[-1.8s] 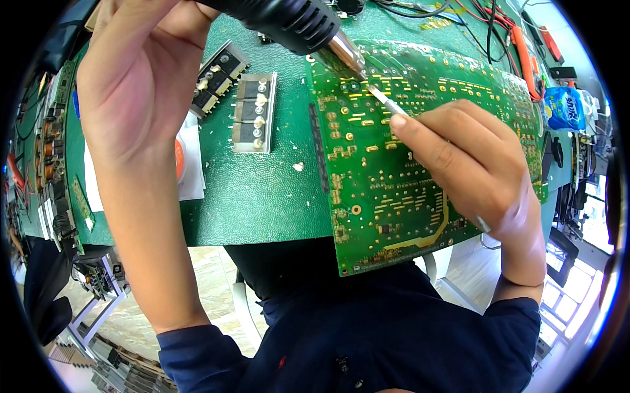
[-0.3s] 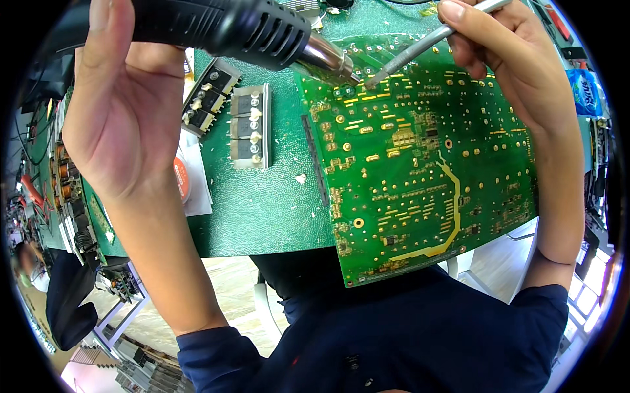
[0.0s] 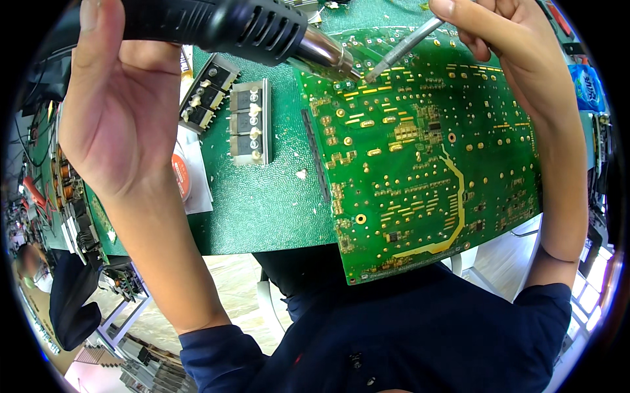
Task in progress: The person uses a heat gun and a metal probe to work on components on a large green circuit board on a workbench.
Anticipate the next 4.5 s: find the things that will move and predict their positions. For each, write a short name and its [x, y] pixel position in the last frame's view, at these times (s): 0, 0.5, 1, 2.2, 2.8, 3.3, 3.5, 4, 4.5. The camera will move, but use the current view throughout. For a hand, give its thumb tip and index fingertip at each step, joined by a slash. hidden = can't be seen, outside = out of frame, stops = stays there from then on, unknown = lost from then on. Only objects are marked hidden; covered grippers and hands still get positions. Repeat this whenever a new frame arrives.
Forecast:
black heat gun: [215, 20] [210, 19] [206, 18] [189, 13] [200, 13] [200, 25] [202, 23] [204, 17] [208, 16]
silver metal probe with blade tip: [427, 28] [431, 27] [432, 34] [443, 35] [441, 38] [452, 98] [449, 112] [464, 70] [439, 166]
right hand: outside outside [437, 16]/[452, 23] [437, 52]/[440, 36] [438, 57]/[442, 39] [481, 107]/[459, 73] [477, 121]/[452, 83] [512, 114]/[473, 72] [410, 239]/[427, 169]

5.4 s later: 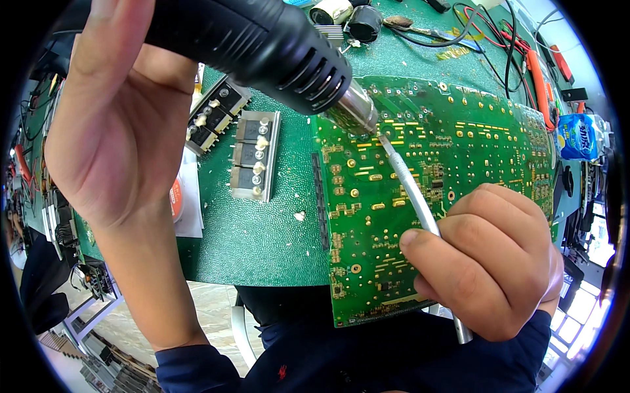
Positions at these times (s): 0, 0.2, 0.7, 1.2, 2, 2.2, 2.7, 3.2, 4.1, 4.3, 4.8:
black heat gun: [239, 34] [239, 33] [239, 33] [226, 31] [212, 22] [216, 34] hidden hidden [237, 40] stops
silver metal probe with blade tip: [429, 224] [429, 227] [424, 231] [437, 211] [440, 33] [427, 37] [402, 40] [390, 44] [392, 42] [395, 42] [412, 47]
right hand: [392, 281]/[419, 227] [393, 280]/[418, 227] [430, 251]/[416, 232] [446, 234]/[437, 221] outside/[418, 35] [410, 6]/[401, 30] [388, 12]/[385, 30] [369, 3]/[372, 32] [374, 10]/[375, 40] [372, 13]/[382, 44] [400, 20]/[399, 47]

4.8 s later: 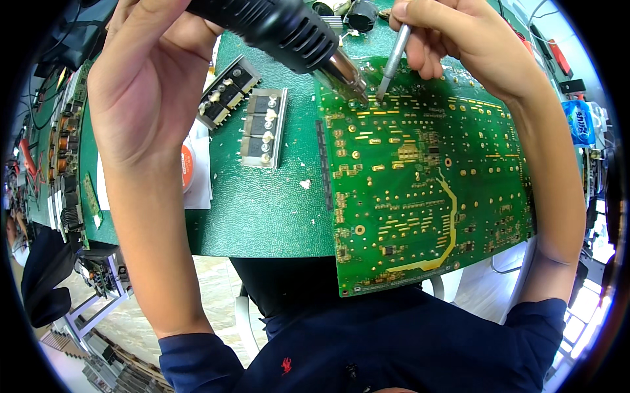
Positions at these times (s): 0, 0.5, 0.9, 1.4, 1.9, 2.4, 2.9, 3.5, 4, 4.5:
black heat gun: [259, 17] [260, 24] [255, 16] [251, 15] [256, 11] [258, 18] [257, 24] [243, 33] stops
silver metal probe with blade tip: [405, 32] [376, 38] [363, 40] [363, 40] [383, 13] [451, 169] [436, 167] [441, 164] [439, 165] [434, 166]
right hand: [393, 10]/[394, 34] [352, 6]/[357, 37] [339, 15]/[358, 53] [345, 12]/[357, 48] outside/[376, 3] [443, 163]/[421, 134] [436, 172]/[416, 145] [436, 177]/[418, 141] [433, 178]/[417, 140] [430, 178]/[416, 140]

